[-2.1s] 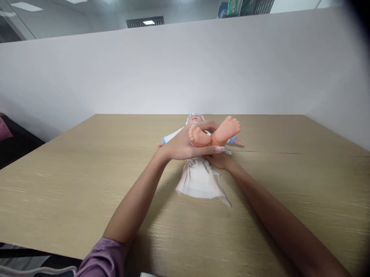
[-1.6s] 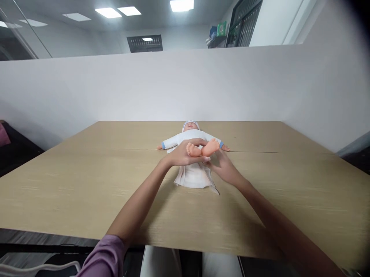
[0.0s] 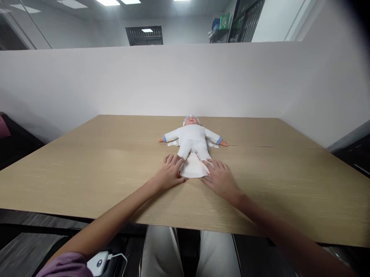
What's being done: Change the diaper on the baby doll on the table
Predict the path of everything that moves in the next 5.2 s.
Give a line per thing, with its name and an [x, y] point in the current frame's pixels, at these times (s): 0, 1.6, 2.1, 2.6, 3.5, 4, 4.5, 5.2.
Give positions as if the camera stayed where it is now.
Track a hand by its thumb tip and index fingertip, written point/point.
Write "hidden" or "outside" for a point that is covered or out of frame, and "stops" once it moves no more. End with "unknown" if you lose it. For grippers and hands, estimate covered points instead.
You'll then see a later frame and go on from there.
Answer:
white diaper with orange print: [193, 165] [195, 156] [195, 158] [195, 155] [196, 159] [196, 159] [195, 156] [190, 157]
right hand: [202, 177]/[202, 164] [203, 143]/[201, 147] [203, 146]/[206, 149] unknown

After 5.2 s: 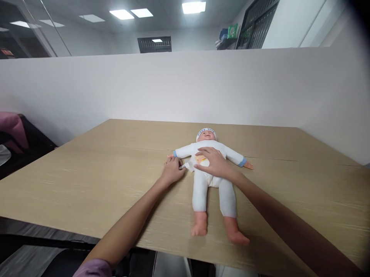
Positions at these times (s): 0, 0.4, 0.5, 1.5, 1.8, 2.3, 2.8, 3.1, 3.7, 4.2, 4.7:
left hand: [185, 167]/[182, 167] [184, 164]/[182, 166] [184, 162]/[183, 165] [193, 150]/[191, 155] [196, 149]/[193, 154] [203, 150]/[200, 157] [202, 153]/[198, 153] [202, 154]/[199, 156] [211, 181]/[201, 183] [209, 180]/[206, 182] [207, 180]/[202, 183]
right hand: [195, 166]/[196, 156] [199, 155]/[198, 150] [200, 152]/[197, 148] [193, 162]/[195, 163] [193, 158]/[197, 153] [197, 157]/[202, 158] [204, 153]/[206, 155] [208, 155]/[210, 157] [217, 180]/[219, 184] [215, 191]/[213, 182] [215, 188]/[214, 183]

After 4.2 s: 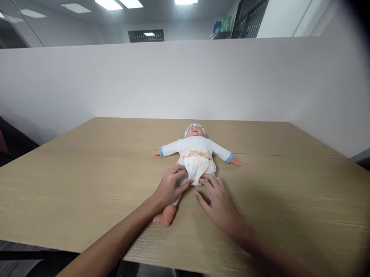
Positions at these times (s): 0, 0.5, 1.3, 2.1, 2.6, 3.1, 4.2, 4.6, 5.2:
baby doll in white outfit: [196, 152] [196, 152] [196, 152] [196, 152] [196, 152] [196, 152] [195, 153] [196, 153] outside
white diaper with orange print: [197, 167] [197, 167] [195, 168] [195, 169] [196, 170] [195, 169] [195, 168] [195, 168] outside
left hand: [192, 181]/[189, 182] [191, 180]/[186, 184] [192, 179]/[179, 175] [190, 177]/[190, 176] [189, 176]/[188, 175] [187, 172]/[185, 175] [176, 152]/[174, 144] [176, 151]/[171, 148] outside/[180, 271]
right hand: [199, 192]/[196, 183] [198, 189]/[198, 184] [203, 182]/[208, 178] [203, 182]/[205, 184] [203, 179]/[205, 185] [205, 178]/[207, 182] [214, 152]/[216, 145] [214, 152]/[216, 149] [290, 252]/[274, 219]

